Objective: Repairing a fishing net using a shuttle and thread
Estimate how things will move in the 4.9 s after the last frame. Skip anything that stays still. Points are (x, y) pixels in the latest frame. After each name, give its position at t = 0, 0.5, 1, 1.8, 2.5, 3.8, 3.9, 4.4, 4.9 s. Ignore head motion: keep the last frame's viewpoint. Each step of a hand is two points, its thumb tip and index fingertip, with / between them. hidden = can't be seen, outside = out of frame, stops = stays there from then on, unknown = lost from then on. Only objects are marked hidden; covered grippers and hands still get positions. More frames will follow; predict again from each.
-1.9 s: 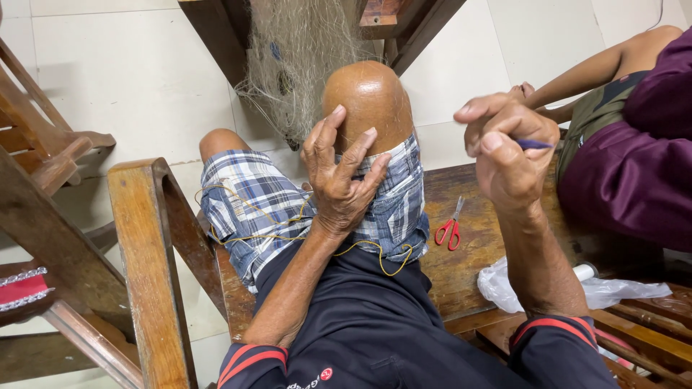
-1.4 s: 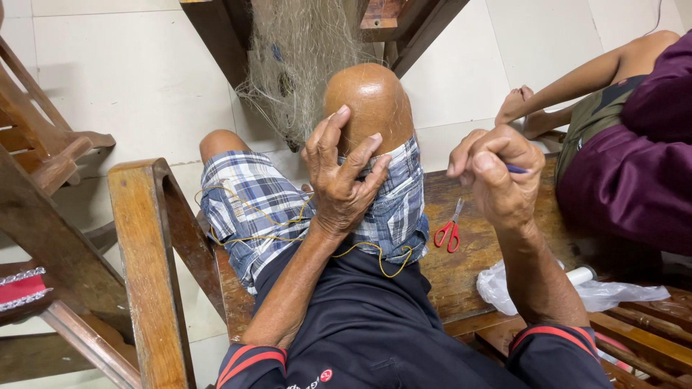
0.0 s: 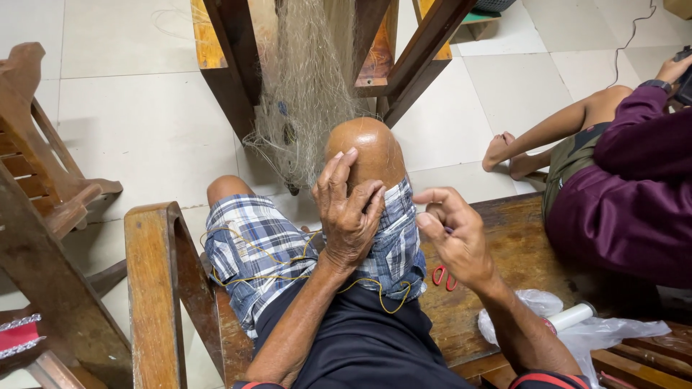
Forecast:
purple netting shuttle: (448, 229) (437, 212) (411, 238) (455, 217) (449, 187) (451, 196) (449, 195) (434, 192) (444, 233)
left hand: (383, 184)/(378, 185) (382, 182)/(377, 184) (380, 184)/(376, 186) (378, 184)/(374, 186) (370, 185)/(368, 186) (331, 158)/(331, 137) (339, 163)/(329, 136) (324, 168)/(314, 141) (321, 186)/(312, 162)
right hand: (424, 217)/(414, 201) (407, 202)/(406, 212) (387, 228)/(388, 232) (427, 202)/(431, 212) (427, 170)/(430, 183) (430, 171)/(431, 182) (428, 171)/(429, 180) (411, 166)/(412, 175) (422, 211)/(427, 186)

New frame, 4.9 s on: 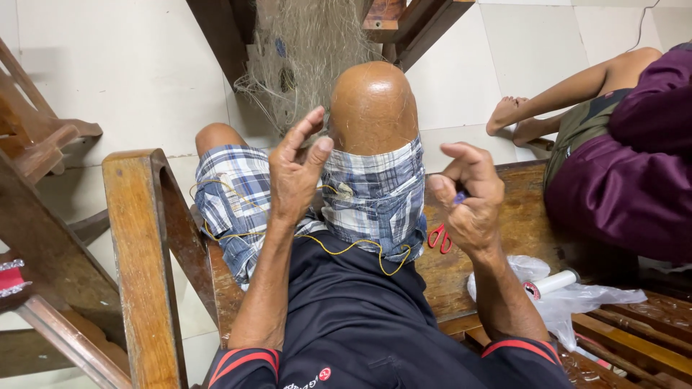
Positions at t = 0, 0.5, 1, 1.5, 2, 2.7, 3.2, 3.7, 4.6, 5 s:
purple netting shuttle: (460, 198) (480, 211) (477, 207) (437, 236) (416, 239) (351, 277) (337, 291) (309, 278) (427, 236) (441, 195)
left hand: (328, 139)/(318, 110) (340, 155)/(327, 123) (344, 178)/(323, 138) (423, 243)/(420, 214) (403, 239)/(410, 229) (353, 268)/(354, 257) (348, 288)/(345, 272) (303, 274)/(303, 254) (427, 242)/(427, 230) (406, 236)/(409, 216)
right hand: (438, 173)/(446, 145) (504, 197)/(483, 160) (520, 200)/(486, 155) (460, 238)/(429, 188) (457, 245)/(431, 188) (404, 215)/(399, 209) (408, 205)/(423, 175) (383, 197)/(387, 188) (432, 238)/(417, 224) (437, 200)/(427, 191)

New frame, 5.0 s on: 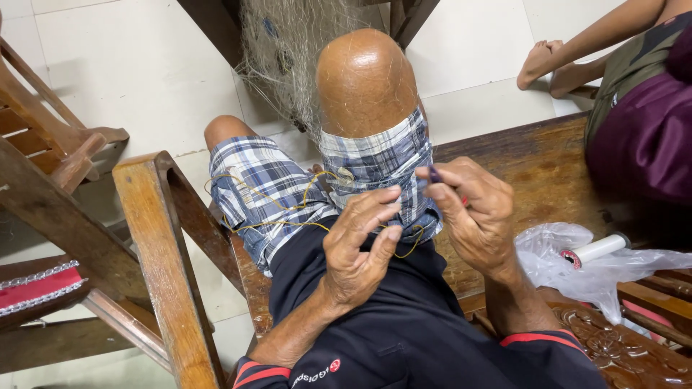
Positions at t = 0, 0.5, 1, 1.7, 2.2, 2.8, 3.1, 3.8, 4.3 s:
purple netting shuttle: (437, 177) (403, 156) (390, 156) (360, 156) (306, 144) (362, 102) (380, 102) (393, 114) (395, 112)
left hand: (397, 226)/(398, 206) (359, 180)/(353, 156) (358, 154)/(354, 136) (331, 145)/(330, 137) (275, 142)/(283, 130) (365, 112)/(369, 69) (373, 112)/(370, 53) (381, 127)/(385, 112) (370, 126)/(370, 108)
right hand: (432, 183)/(422, 174) (402, 156)/(404, 150) (386, 154)/(389, 150) (371, 168)/(375, 153) (380, 177)/(379, 158) (417, 138)/(433, 94) (395, 114)/(392, 103) (437, 103)/(449, 101) (422, 106)/(428, 104)

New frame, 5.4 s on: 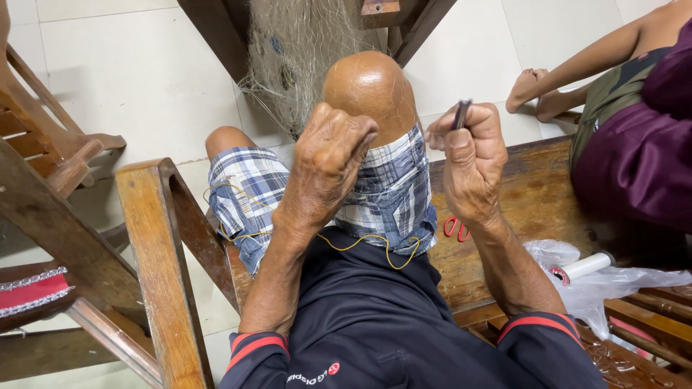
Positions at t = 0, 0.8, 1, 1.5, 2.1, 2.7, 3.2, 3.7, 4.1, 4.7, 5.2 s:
purple netting shuttle: (460, 118) (452, 108) (440, 108) (426, 109) (411, 111) (404, 115) (394, 122) (387, 148) (383, 148) (398, 195) (449, 179)
left hand: (374, 130)/(379, 130) (377, 125)/(380, 123) (377, 122)/(379, 120) (378, 126)/(382, 127) (382, 129)/(384, 127) (383, 131)/(385, 133) (387, 131)/(389, 132) (392, 139)/(398, 141) (388, 134)/(393, 132) (377, 134)/(381, 139) (385, 136)/(385, 140)
right hand: (460, 129)/(441, 127) (431, 118)/(437, 115) (422, 116)/(430, 111) (408, 118)/(412, 111) (389, 131)/(393, 127) (425, 92)/(412, 96) (399, 99)/(394, 106) (401, 105)/(390, 100) (382, 178)/(377, 172) (402, 217)/(392, 213) (462, 188)/(463, 184)

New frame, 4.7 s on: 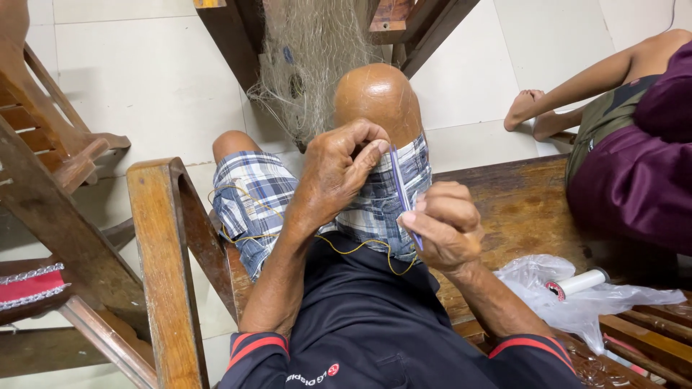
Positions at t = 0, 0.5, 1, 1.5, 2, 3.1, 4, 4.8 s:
purple netting shuttle: (404, 200) (454, 185) (469, 165) (466, 196) (464, 205) (438, 192) (447, 171) (459, 166)
left hand: (386, 141)/(389, 147) (393, 144)/(393, 147) (392, 148)/(393, 149) (399, 175)/(373, 127) (400, 174)/(370, 127) (400, 174)/(357, 126) (411, 157)/(372, 105) (409, 164)/(370, 114)
right hand: (407, 221)/(398, 217) (466, 194)/(467, 190) (504, 155)/(488, 154) (491, 187)/(472, 185) (467, 210)/(447, 205) (413, 211)/(418, 181) (428, 193)/(431, 151) (434, 165)/(437, 175)

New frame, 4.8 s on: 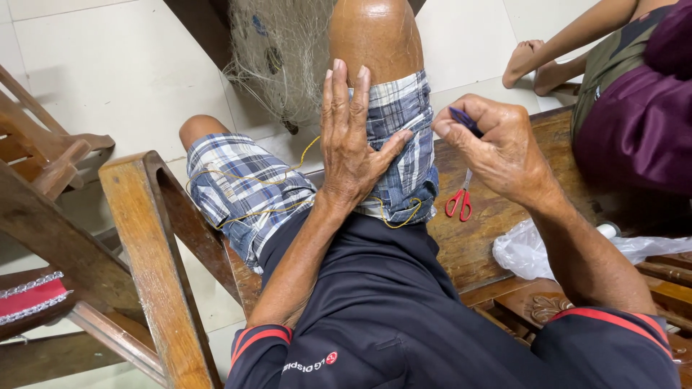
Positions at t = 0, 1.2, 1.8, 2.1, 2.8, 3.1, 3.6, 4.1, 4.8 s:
purple netting shuttle: (465, 121) (476, 76) (488, 67) (497, 55) (505, 47) (510, 51) (508, 72) (514, 72) (506, 81)
left hand: (410, 126)/(363, 74) (407, 127)/(362, 73) (411, 128)/(363, 74) (417, 135)/(362, 74) (425, 108)/(401, 52) (430, 103)/(408, 55) (408, 99)/(412, 62) (396, 75)/(394, 63) (394, 78)/(408, 54)
right hand: (437, 123)/(442, 134) (441, 72)/(448, 92) (452, 64)/(459, 83) (462, 55)/(469, 77) (467, 46)/(475, 75) (469, 47)/(480, 77) (469, 62)/(473, 80) (477, 61)/(480, 82) (471, 69)/(473, 88)

